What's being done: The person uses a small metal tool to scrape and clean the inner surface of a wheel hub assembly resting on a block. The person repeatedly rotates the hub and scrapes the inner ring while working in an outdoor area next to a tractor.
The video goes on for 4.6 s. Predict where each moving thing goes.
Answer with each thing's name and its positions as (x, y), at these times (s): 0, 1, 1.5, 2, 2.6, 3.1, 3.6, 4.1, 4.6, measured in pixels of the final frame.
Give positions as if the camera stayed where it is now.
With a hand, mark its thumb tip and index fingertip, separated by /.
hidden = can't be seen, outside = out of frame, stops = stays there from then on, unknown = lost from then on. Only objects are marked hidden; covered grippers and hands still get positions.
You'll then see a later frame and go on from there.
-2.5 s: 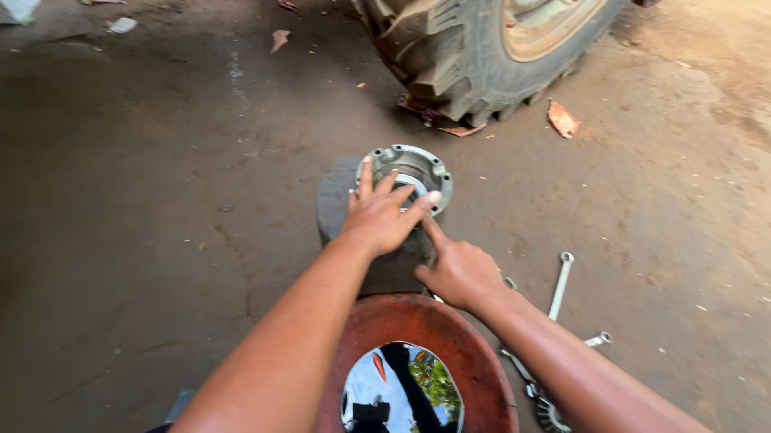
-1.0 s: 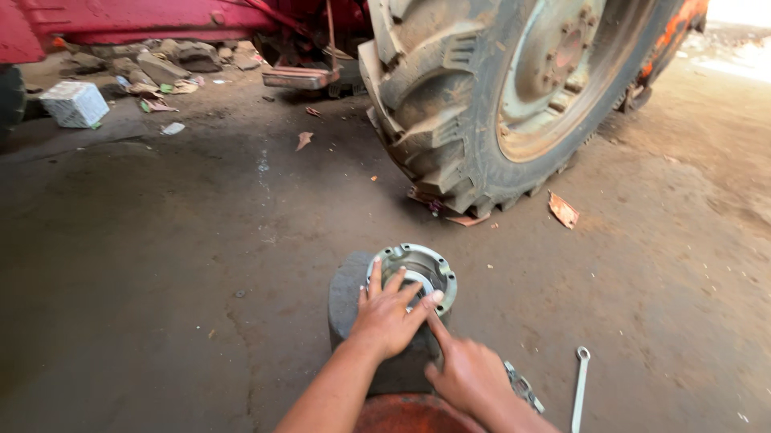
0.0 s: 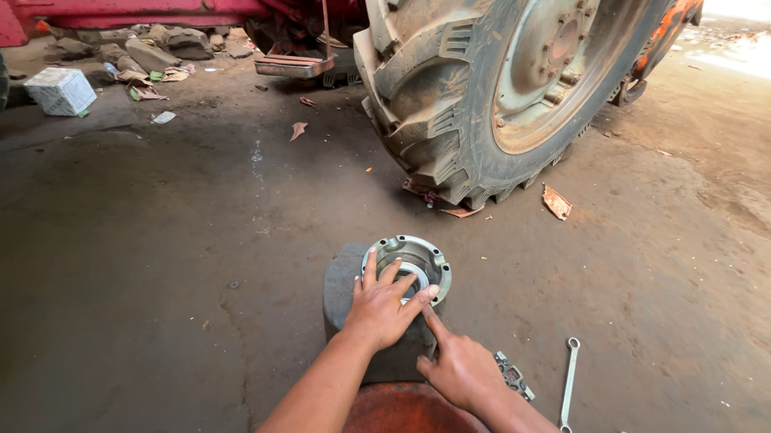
left hand: (431, 292)/(411, 275) (429, 291)/(410, 273) (427, 288)/(407, 269) (426, 290)/(408, 273) (424, 287)/(405, 270) (411, 285)/(403, 269) (406, 326)/(397, 283) (407, 326)/(401, 279) (408, 312)/(397, 282)
right hand: (418, 354)/(420, 297) (420, 354)/(421, 296) (421, 354)/(419, 295) (420, 353)/(419, 296) (425, 333)/(417, 300) (463, 290)/(455, 269) (421, 353)/(420, 341) (420, 361)/(411, 346) (421, 348)/(417, 334)

